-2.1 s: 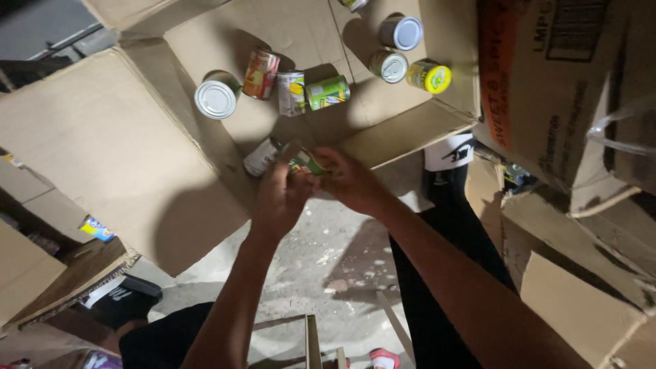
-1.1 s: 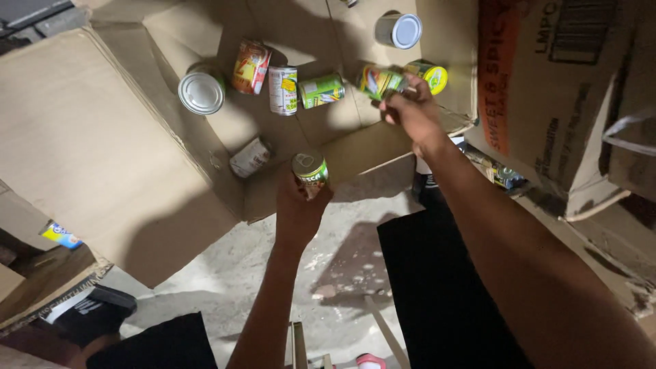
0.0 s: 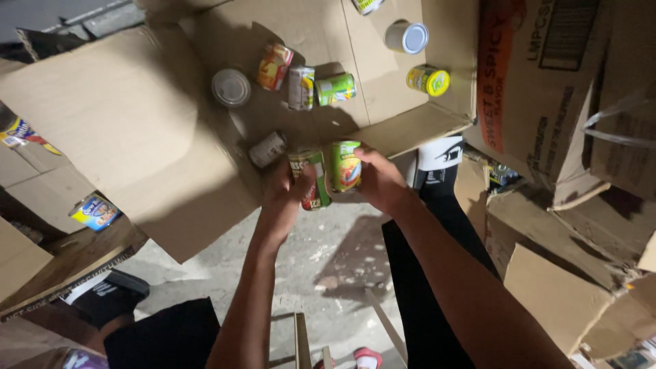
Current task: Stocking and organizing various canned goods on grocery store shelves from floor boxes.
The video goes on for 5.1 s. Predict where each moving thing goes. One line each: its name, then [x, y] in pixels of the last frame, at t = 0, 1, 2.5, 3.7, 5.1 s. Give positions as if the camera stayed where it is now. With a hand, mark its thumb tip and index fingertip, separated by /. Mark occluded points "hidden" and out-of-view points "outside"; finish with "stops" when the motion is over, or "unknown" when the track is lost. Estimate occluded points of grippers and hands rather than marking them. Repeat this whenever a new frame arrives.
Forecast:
green and red sardine can: [311, 179] hidden [267, 173] hidden hidden
light green sardine can: [344, 165] [373, 135] outside hidden hidden
light green sardine can: [335, 88] [335, 88] [229, 278] hidden hidden
left hand: [311, 170]/[313, 170] [329, 118]/[313, 102] [240, 309]/[226, 278] unknown
right hand: [360, 152]/[342, 148] [382, 129]/[373, 121] outside/[249, 308] unknown

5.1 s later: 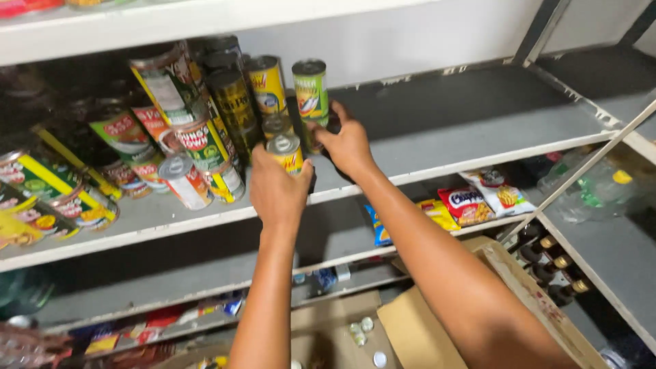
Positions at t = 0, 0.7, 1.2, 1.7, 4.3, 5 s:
light green sardine can: [316, 134] [314, 114] [296, 93] [297, 94] hidden hidden
light green sardine can: [311, 90] [310, 74] [290, 57] [289, 58] hidden hidden
left hand: [310, 162]/[264, 145] [304, 173]/[261, 159] [293, 181]/[262, 159] [294, 178]/[267, 161] outside outside
right hand: [311, 125]/[323, 101] [313, 130]/[328, 102] [298, 108]/[314, 97] [294, 114]/[299, 108] outside outside

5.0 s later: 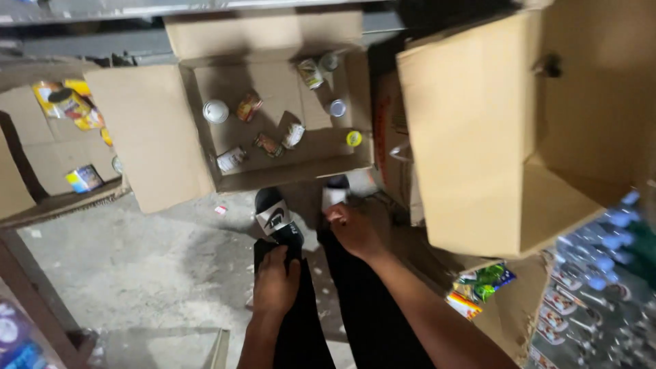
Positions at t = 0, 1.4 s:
left hand: [295, 260]/[284, 245] [271, 166]/[269, 165]
right hand: [335, 219]/[329, 214] [326, 71]/[333, 60]

